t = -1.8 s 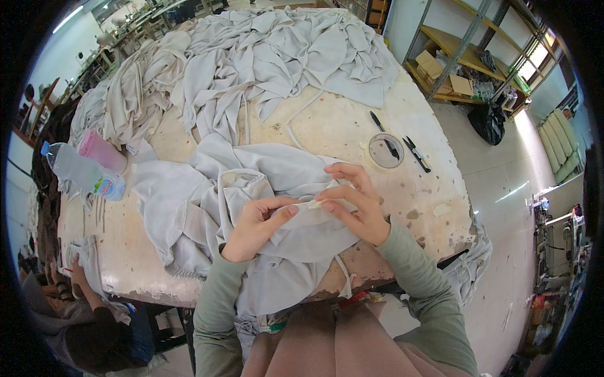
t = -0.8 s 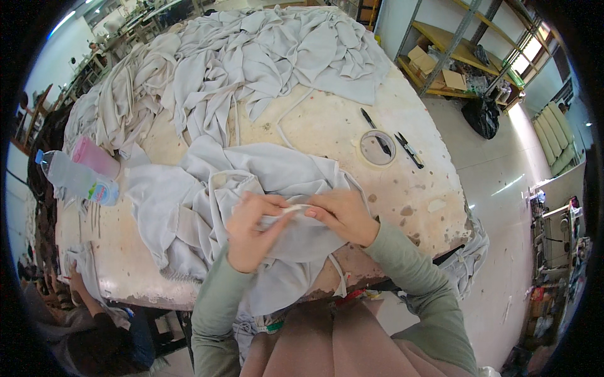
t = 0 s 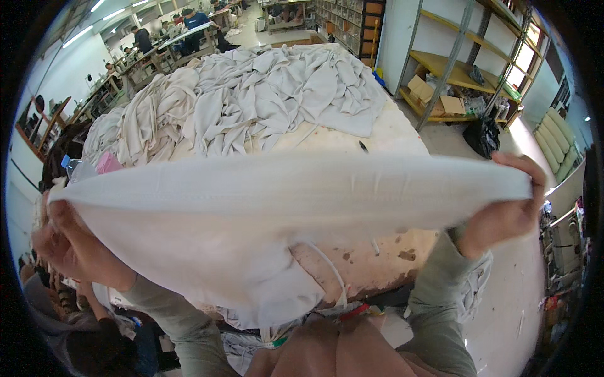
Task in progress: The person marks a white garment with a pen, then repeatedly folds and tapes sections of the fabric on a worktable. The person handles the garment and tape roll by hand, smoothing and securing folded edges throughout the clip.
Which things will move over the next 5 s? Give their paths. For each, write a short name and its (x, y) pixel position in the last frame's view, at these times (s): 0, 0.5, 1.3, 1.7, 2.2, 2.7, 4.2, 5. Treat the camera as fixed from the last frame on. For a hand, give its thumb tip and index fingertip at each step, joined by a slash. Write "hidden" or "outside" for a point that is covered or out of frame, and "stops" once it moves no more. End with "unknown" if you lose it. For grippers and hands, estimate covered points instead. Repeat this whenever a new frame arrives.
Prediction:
white garment: (260, 221) (296, 245) (294, 250) (287, 254) (310, 238) (310, 238) (298, 241) (300, 234)
masking tape roll: (372, 174) (372, 174) (372, 174) (373, 175) (318, 280) (288, 275) (405, 194) (404, 196)
left hand: (61, 199)/(63, 212) (189, 197)/(194, 190) (197, 251)/(198, 238) (199, 270)/(198, 261) (310, 305)/(312, 297) (291, 305)/(282, 291) (304, 255)/(297, 241) (306, 248)/(300, 238)
right hand: (506, 171)/(510, 166) (438, 191)/(433, 199) (404, 224)/(405, 220) (379, 191)/(376, 176) (332, 278)/(320, 261) (315, 324)/(314, 316) (403, 208)/(411, 198) (317, 250)/(320, 241)

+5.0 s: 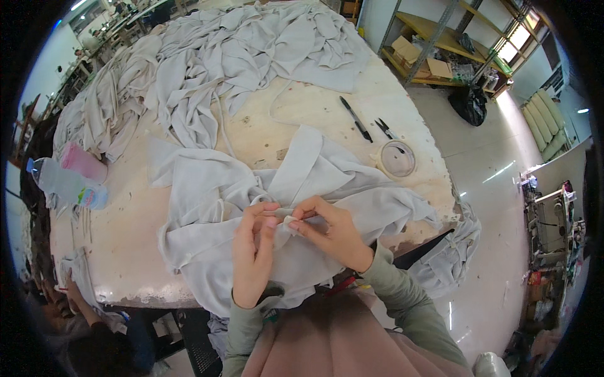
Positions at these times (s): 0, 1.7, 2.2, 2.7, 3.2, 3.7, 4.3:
white garment: (274, 207) (260, 226) (261, 224) (260, 223) (251, 221) (249, 227) (243, 235)
left hand: (281, 224)/(275, 212) (222, 244)/(213, 219) (236, 246)/(233, 244) (258, 261)/(250, 242) (272, 269)/(273, 260) (209, 264)/(202, 266) (207, 269)/(201, 282)
right hand: (295, 225)/(298, 214) (320, 247)/(318, 238) (339, 211)/(338, 204) (346, 202)/(332, 203) (319, 237)/(310, 217) (332, 249)/(327, 239) (343, 257)/(333, 256)

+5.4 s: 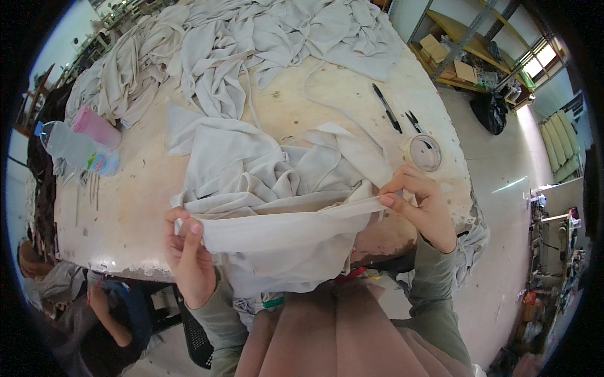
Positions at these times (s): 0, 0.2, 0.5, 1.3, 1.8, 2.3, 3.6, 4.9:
white garment: (278, 212) (272, 214) (266, 220) (265, 212) (282, 206) (273, 207) (300, 100) (284, 204)
left hand: (196, 222)/(184, 211) (173, 224)/(165, 215) (94, 261)/(89, 249) (154, 203)/(148, 196) (227, 200)/(229, 185) (214, 198)/(215, 205) unknown
right hand: (381, 203)/(384, 197) (396, 200)/(399, 193) (418, 239)/(423, 221) (419, 161)/(415, 148) (426, 169)/(426, 139) (460, 145)/(462, 125) (556, 94)/(554, 80) (526, 138)/(524, 127)

